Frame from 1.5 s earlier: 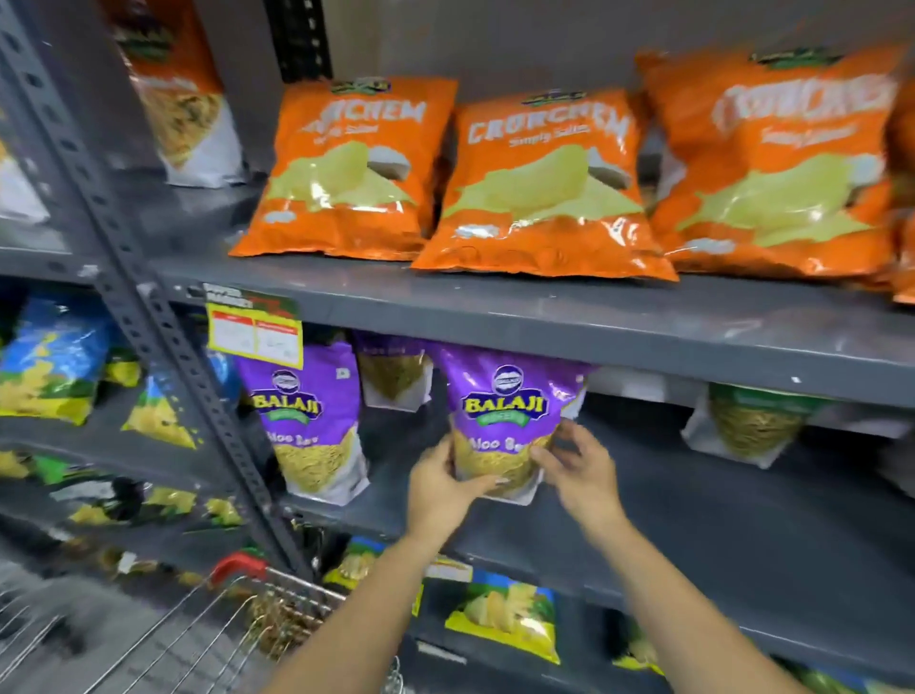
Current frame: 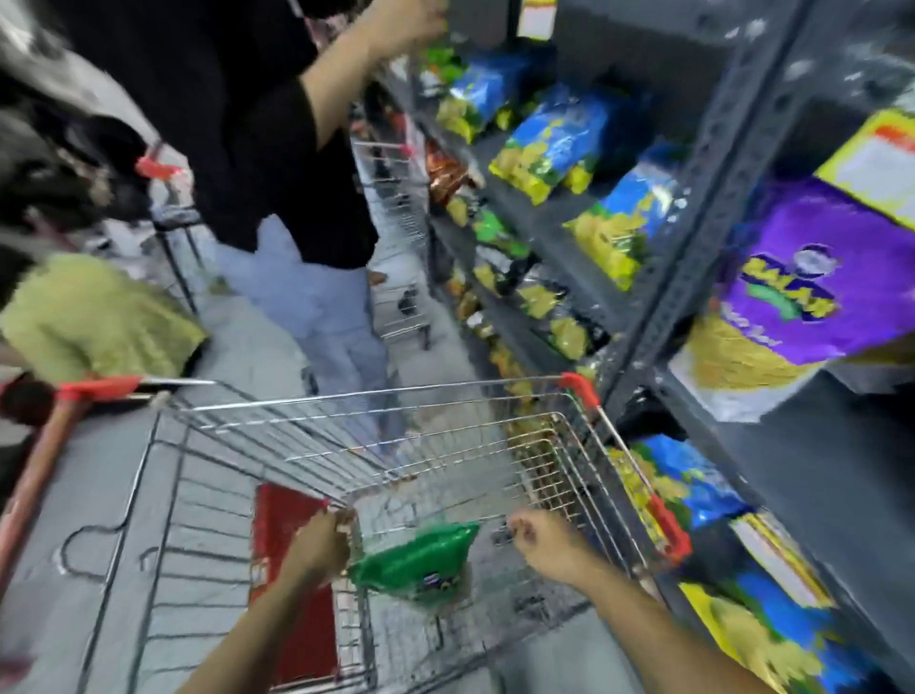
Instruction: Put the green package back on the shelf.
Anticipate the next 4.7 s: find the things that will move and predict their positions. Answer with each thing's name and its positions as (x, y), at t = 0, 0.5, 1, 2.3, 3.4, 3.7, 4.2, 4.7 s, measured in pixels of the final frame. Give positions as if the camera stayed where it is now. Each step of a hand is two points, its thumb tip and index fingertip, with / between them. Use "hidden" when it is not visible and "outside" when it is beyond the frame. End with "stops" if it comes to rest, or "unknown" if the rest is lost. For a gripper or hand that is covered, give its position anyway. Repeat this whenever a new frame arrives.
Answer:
green Balaji Ratlami Sev package: (422, 564) (423, 563) (440, 511) hidden hidden hidden hidden hidden
left hand: (341, 544)/(348, 546) (400, 653)/(369, 571) (455, 568)/(442, 519) outside outside outside outside outside
right hand: (514, 536)/(507, 534) (475, 568)/(474, 550) (481, 517)/(471, 511) outside unknown

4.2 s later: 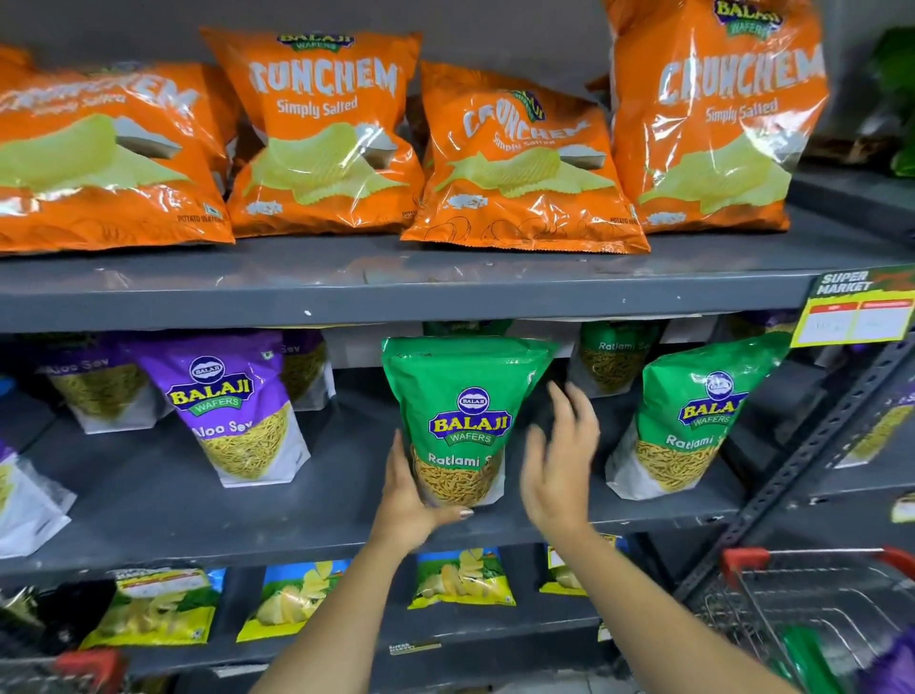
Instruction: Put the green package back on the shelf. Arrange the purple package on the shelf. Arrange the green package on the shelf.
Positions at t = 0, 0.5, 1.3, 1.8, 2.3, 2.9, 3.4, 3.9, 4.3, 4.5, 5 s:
purple Balaji Aloo Sev package: (224, 405) (224, 405) (224, 405) (223, 406) (197, 433) (190, 429) (214, 429) (209, 430) (201, 434) stops
green Balaji Ratlami Sev package: (465, 419) (491, 419) (509, 418) (509, 418) (509, 418) (509, 418) (509, 418) (509, 418) (509, 418) (509, 418) (497, 418)
left hand: (474, 515)/(406, 431) (452, 516)/(440, 439) (203, 494)/(129, 442) (227, 477)/(219, 422) (203, 509)/(199, 450) (231, 508)/(214, 467) (218, 530)/(195, 457) (222, 559)/(198, 473) (208, 559)/(166, 520) (330, 563)/(312, 522) (434, 469)/(448, 459)
right hand: (539, 430)/(552, 391) (536, 509)/(510, 473) (255, 492)/(312, 435) (219, 465)/(261, 422) (202, 497)/(248, 439) (263, 374)/(242, 373) (328, 431)/(312, 445) (277, 472)/(253, 506) (331, 518)/(319, 516) (512, 523)/(527, 504) (518, 498)/(519, 458)

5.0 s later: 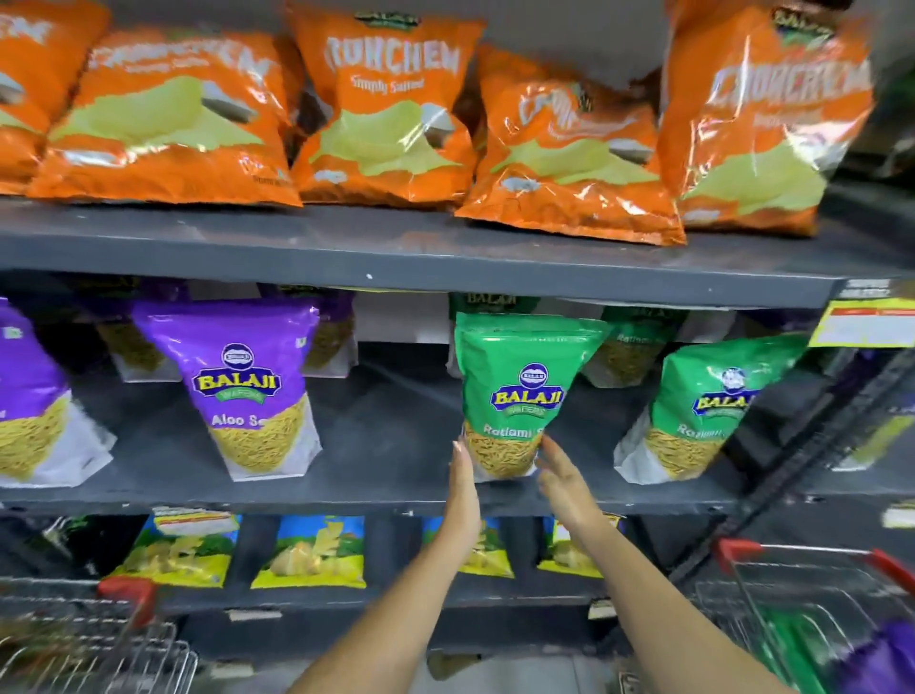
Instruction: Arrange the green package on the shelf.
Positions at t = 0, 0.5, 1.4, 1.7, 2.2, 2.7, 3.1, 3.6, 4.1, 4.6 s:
green Balaji Ratlami Sev package: (702, 409) (702, 409) (717, 406) stops
left hand: (463, 433)/(469, 430) (602, 499)/(610, 486) (670, 446)/(645, 428) (500, 501)/(504, 500) (471, 428)/(467, 426) (479, 454)/(473, 429) (521, 464)/(457, 380) (503, 455)/(490, 411) (501, 452)/(488, 409) (526, 371)/(487, 345)
right hand: (533, 470)/(536, 435) (708, 522)/(699, 494) (729, 502)/(726, 456) (636, 501)/(621, 464) (541, 456)/(531, 420) (589, 423)/(578, 388) (587, 355)/(601, 339) (599, 339)/(604, 333) (599, 334)/(601, 330) (562, 444)/(555, 422)

